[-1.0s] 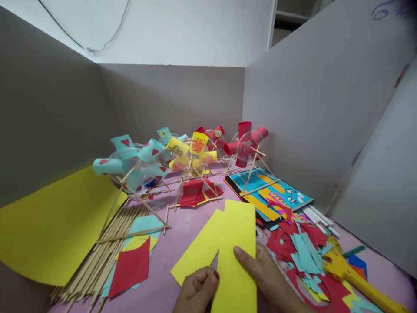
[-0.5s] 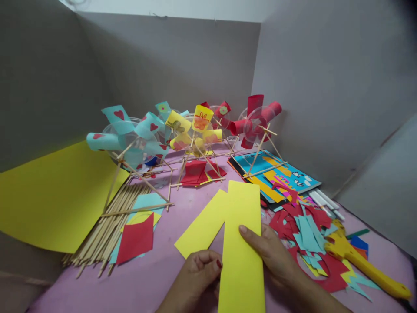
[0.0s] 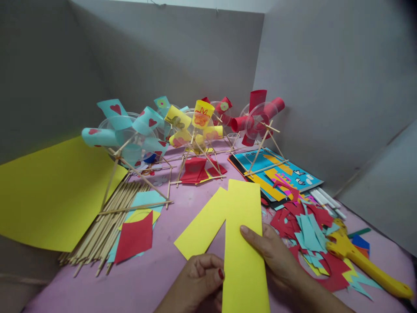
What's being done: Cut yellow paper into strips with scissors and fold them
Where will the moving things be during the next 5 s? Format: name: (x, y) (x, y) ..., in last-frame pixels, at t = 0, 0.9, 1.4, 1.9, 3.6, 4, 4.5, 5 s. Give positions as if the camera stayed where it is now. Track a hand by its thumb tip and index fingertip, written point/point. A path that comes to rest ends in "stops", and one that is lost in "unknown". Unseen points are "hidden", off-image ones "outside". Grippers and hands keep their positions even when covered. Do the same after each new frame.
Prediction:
wide yellow paper strip: (245, 249) (231, 248) (221, 253) (231, 248) (225, 241) (228, 239) (216, 236) (219, 241)
narrow yellow paper strip: (205, 224) (205, 224) (205, 224) (205, 224) (211, 210) (186, 223) stops
left hand: (226, 272)/(229, 274) (219, 261)/(219, 272) (202, 245)/(203, 260) (187, 233)/(189, 232) (215, 260)/(215, 258) (177, 225)/(174, 212) (207, 242)/(209, 241) (210, 251)/(206, 269)
right hand: (239, 228)/(233, 234) (233, 254)/(217, 255) unknown

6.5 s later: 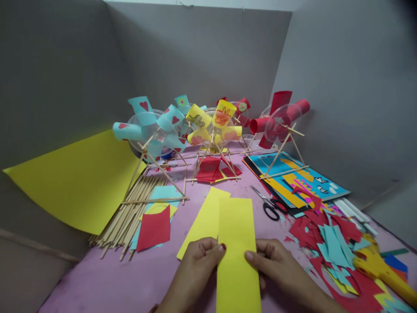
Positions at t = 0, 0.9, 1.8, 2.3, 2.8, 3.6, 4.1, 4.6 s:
wide yellow paper strip: (237, 254) (236, 245) (251, 248) (248, 247) (243, 268) (216, 272) (199, 255) (214, 264)
left hand: (228, 244)/(226, 261) (231, 241)/(236, 245) unknown
right hand: (244, 254)/(239, 269) (247, 240)/(245, 267) (264, 214)/(263, 233) (269, 212)/(259, 228) (255, 271)/(237, 276) (239, 277)/(257, 293) (258, 243)/(262, 259) (241, 283)/(253, 296)

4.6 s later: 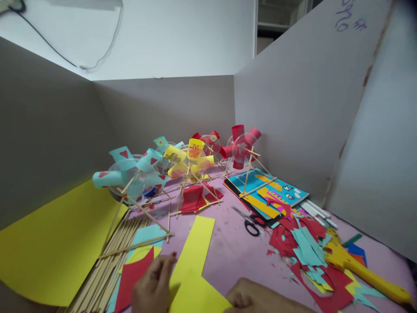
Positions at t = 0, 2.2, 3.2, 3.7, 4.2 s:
wide yellow paper strip: (201, 301) (197, 252) hidden hidden hidden
black-handled scissors: (249, 221) hidden hidden hidden (239, 243)
left hand: (177, 258)/(175, 265) (197, 248)/(204, 249) unknown

